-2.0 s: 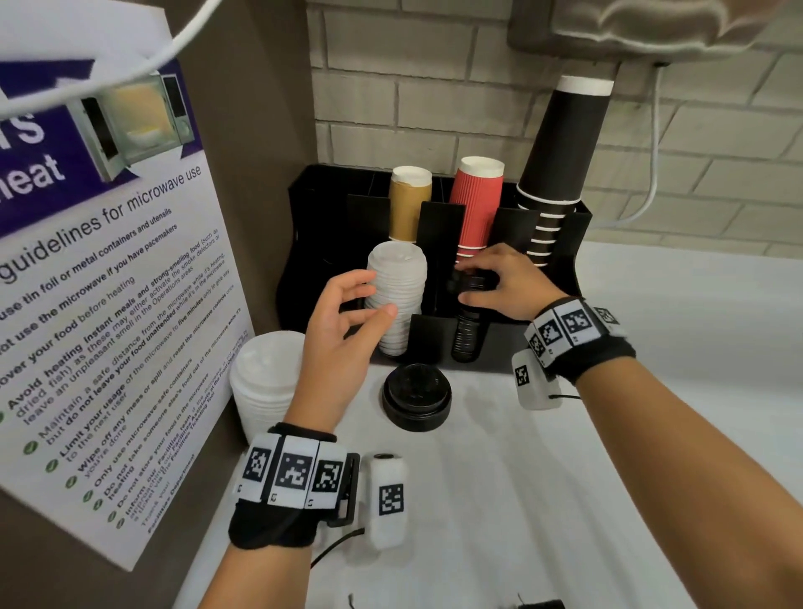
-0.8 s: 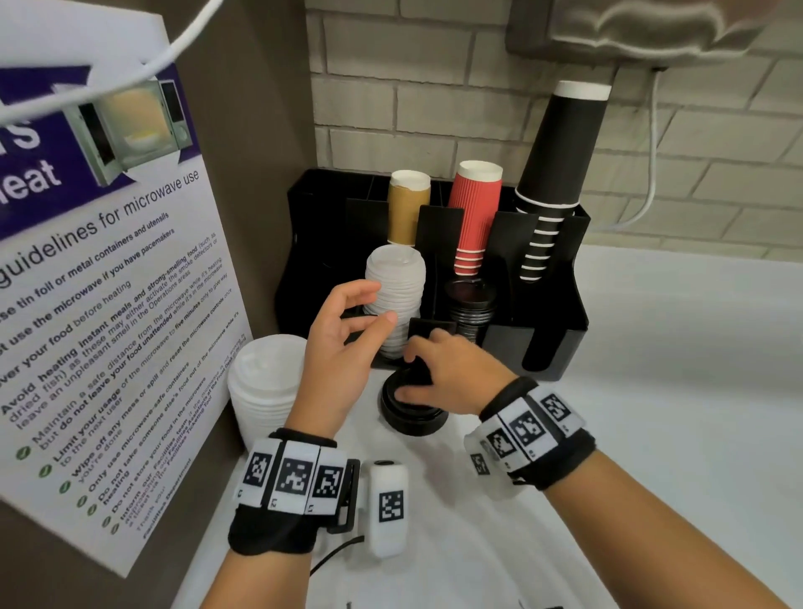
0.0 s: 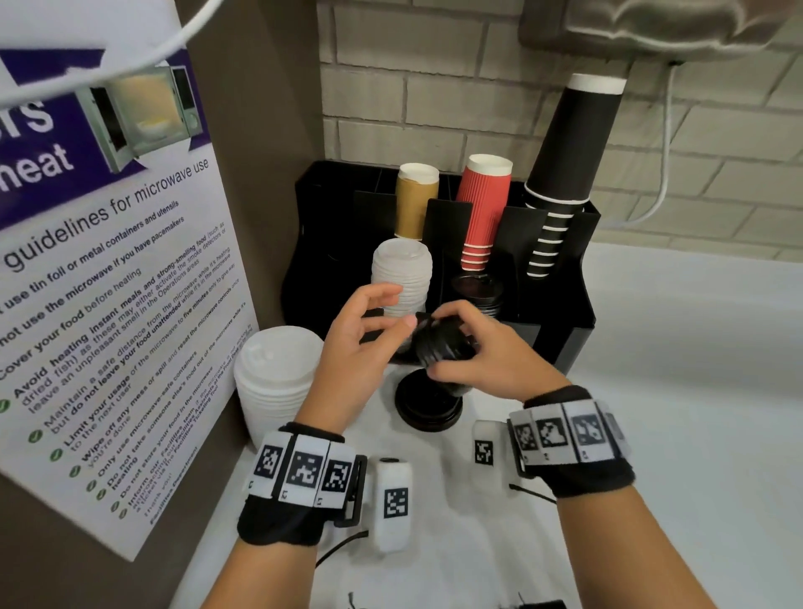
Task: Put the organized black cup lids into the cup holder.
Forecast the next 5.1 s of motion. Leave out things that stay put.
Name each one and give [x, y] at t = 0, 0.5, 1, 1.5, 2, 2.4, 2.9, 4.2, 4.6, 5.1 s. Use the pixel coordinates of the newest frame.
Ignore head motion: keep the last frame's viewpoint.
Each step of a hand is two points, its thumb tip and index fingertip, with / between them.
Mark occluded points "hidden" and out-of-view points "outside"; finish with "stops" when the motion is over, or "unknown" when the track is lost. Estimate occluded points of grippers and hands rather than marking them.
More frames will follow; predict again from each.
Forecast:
small bunch of black lids: [443, 344] [451, 336] [445, 331] [503, 237] [473, 284] [474, 283] stops
small bunch of black lids: [428, 402] [428, 402] [428, 402] [428, 402] [428, 402] [428, 402] [427, 403] [440, 333] [441, 335] [511, 242]
left hand: [416, 319]/[406, 285] [461, 389]/[437, 287] [463, 382]/[431, 286] [391, 305]/[382, 274] [389, 306]/[382, 277] [390, 306]/[384, 278] [393, 307]/[389, 281] [458, 395]/[433, 285] [464, 393]/[434, 286] [405, 311]/[392, 277]
right hand: [427, 369]/[429, 317] [448, 353]/[444, 290] [438, 353]/[443, 289] [492, 248]/[505, 228] [466, 299]/[462, 267] [468, 317]/[469, 275] [405, 391]/[406, 355] [441, 360]/[438, 287] [432, 362]/[432, 291] [490, 253]/[496, 232]

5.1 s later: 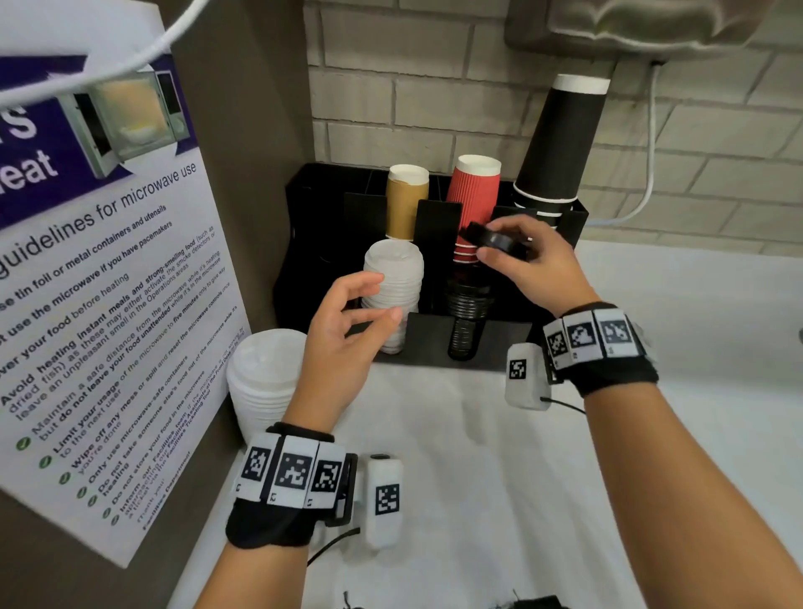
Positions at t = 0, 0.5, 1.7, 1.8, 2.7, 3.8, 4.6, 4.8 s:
small bunch of black lids: [499, 241] [468, 280] [473, 273] stops
stack of large white lids: [265, 380] [265, 380] [294, 387] [305, 380] [464, 368] [465, 378] stops
small bunch of white lids: hidden hidden hidden hidden hidden [432, 312] [523, 260] [544, 277]
left hand: [397, 311]/[384, 278] [392, 313]/[386, 284] [308, 322]/[314, 315] [322, 322]/[330, 316] [393, 306]/[405, 286] [452, 361]/[413, 267] [413, 334]/[384, 267] [390, 318]/[378, 281]
right hand: [480, 252]/[486, 232] [459, 302]/[452, 269] [293, 425]/[296, 333] [307, 424]/[314, 331] [480, 366]/[493, 298] [426, 324]/[422, 268] [506, 281]/[532, 218] [538, 307]/[542, 265]

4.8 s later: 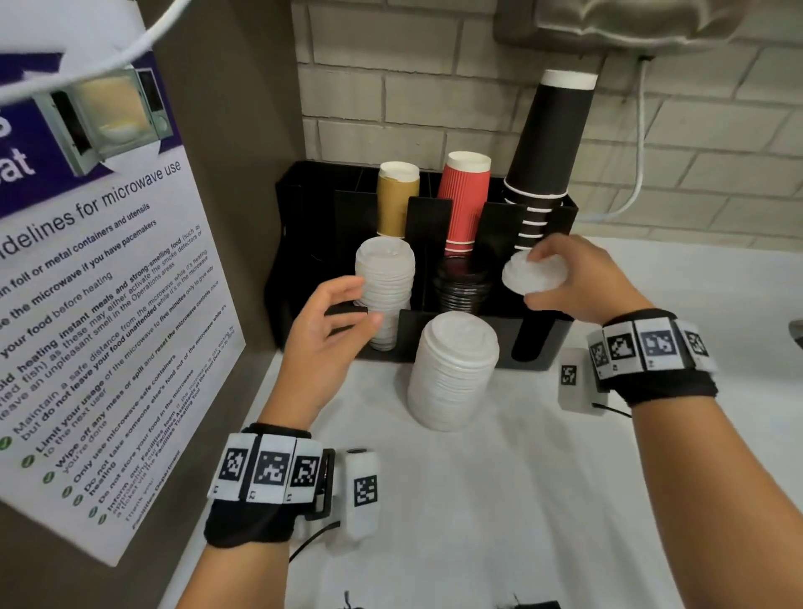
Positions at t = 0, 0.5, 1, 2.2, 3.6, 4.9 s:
small bunch of white lids: [533, 272] [520, 318] [525, 342] hidden hidden hidden
small bunch of white lids: hidden hidden hidden [448, 337] [439, 323] [524, 342]
left hand: [378, 315]/[366, 278] [380, 317]/[374, 288] [379, 319]/[374, 289] [380, 319]/[375, 289] [456, 373]/[424, 272] [378, 315]/[373, 287]
right hand: [528, 302]/[532, 261] [527, 331]/[522, 310] [542, 301]/[521, 288] [436, 370]/[454, 321] [435, 351]/[438, 283] [524, 344]/[511, 313]

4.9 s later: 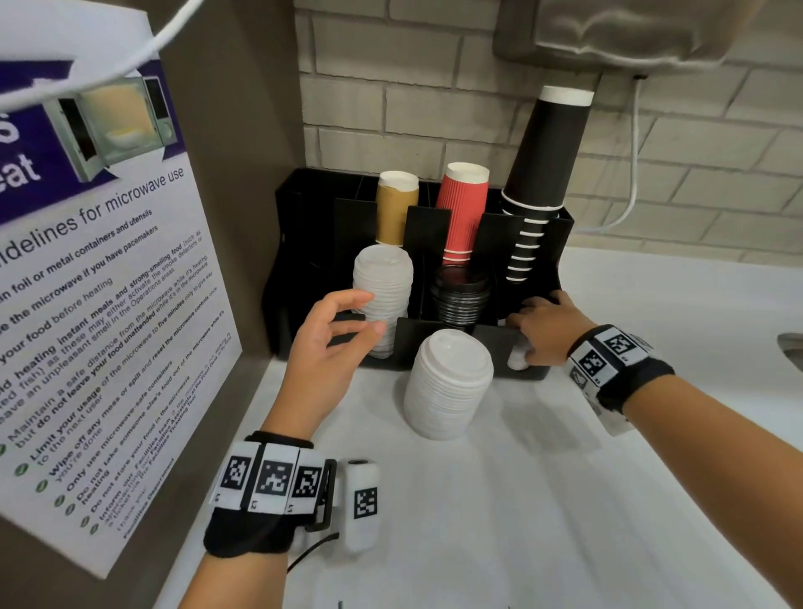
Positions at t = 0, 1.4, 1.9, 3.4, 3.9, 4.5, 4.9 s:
small bunch of white lids: hidden [442, 335] [428, 346] [521, 339] stops
small bunch of white lids: hidden hidden hidden hidden hidden [440, 363] [456, 339]
left hand: [377, 323]/[372, 295] [451, 378]/[413, 286] [446, 376]/[411, 283] [385, 335]/[381, 305] [388, 337]/[386, 309] [393, 338]/[390, 312] [415, 351]/[399, 308]
right hand: [520, 353]/[507, 322] [436, 337]/[451, 301] [438, 342]/[431, 285] [520, 356]/[509, 313] [513, 311]/[502, 290] [423, 393]/[449, 350] [443, 357]/[470, 322]

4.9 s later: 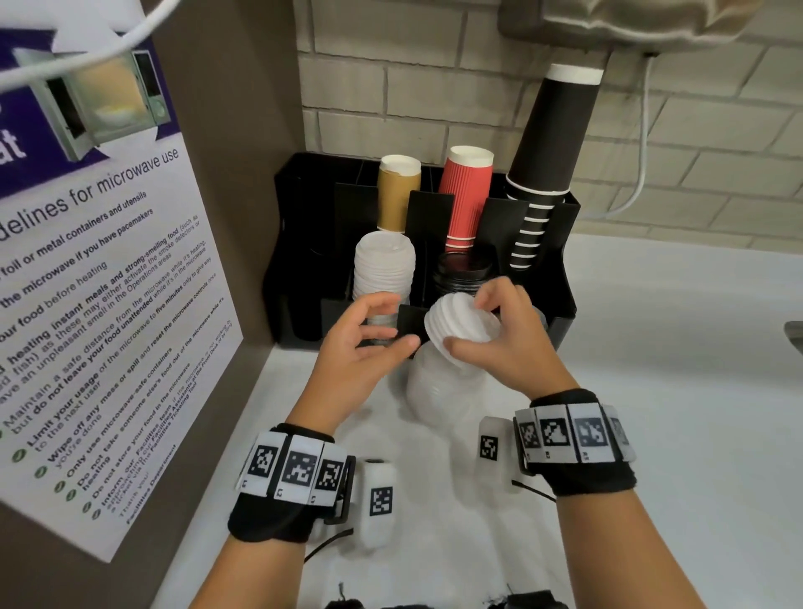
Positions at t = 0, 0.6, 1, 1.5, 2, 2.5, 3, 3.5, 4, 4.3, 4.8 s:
small bunch of white lids: [459, 326] [427, 324] [425, 324] [460, 294] [525, 280] [519, 313] [519, 317] [520, 317] [526, 312] stops
small bunch of white lids: hidden hidden hidden hidden hidden hidden hidden hidden [439, 359] [438, 356] [437, 330]
left hand: [417, 338]/[402, 295] [452, 368]/[409, 271] [460, 370]/[418, 275] [434, 350]/[401, 272] [385, 317]/[378, 290] [382, 318]/[377, 292] [383, 319]/[378, 294] [382, 319]/[377, 293] [380, 321]/[377, 298] [387, 324]/[383, 300] [448, 374]/[419, 276]
right hand: [446, 344]/[473, 309] [426, 323]/[425, 279] [422, 343]/[423, 280] [449, 308]/[465, 254] [522, 314]/[531, 261] [525, 339]/[508, 284] [518, 345]/[511, 300] [530, 336]/[506, 292] [421, 391]/[445, 344] [426, 390]/[442, 342] [429, 335]/[433, 282]

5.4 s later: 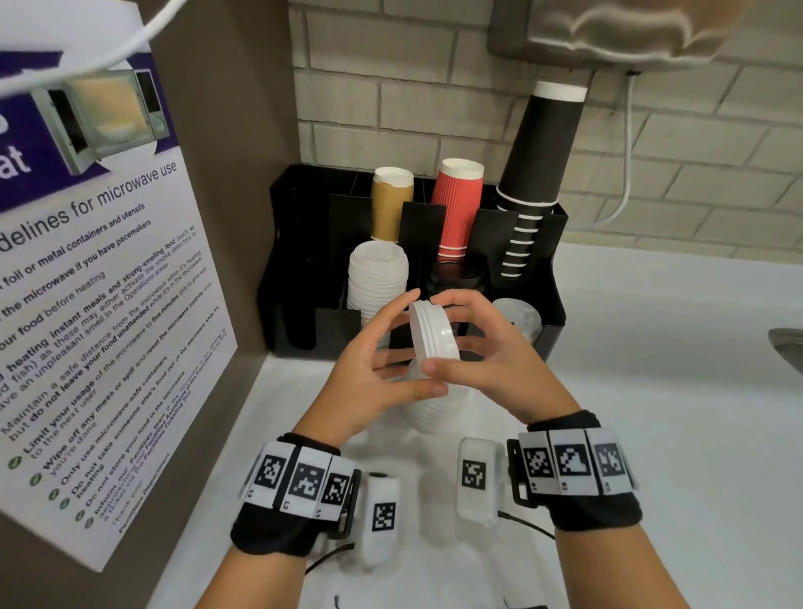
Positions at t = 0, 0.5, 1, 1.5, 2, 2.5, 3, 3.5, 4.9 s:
small bunch of white lids: [434, 342] [545, 260] [511, 310] [509, 317] [518, 310] [518, 310] [518, 310] [518, 310] hidden
small bunch of white lids: hidden hidden hidden hidden [429, 372] [435, 362] [428, 340] [428, 338] [513, 308]
left hand: [449, 391]/[421, 288] [387, 335]/[380, 300] [384, 332]/[379, 303] [385, 333]/[382, 305] [383, 336]/[379, 310] [386, 337]/[381, 310] [438, 386]/[414, 294] [445, 389]/[415, 292] [381, 335]/[377, 307]
right hand: [420, 365]/[432, 300] [528, 275]/[557, 224] [513, 342]/[506, 288] [515, 346]/[494, 300] [412, 402]/[433, 363] [427, 389]/[445, 348] [426, 357]/[426, 300] [425, 371]/[425, 302] [516, 334]/[503, 291]

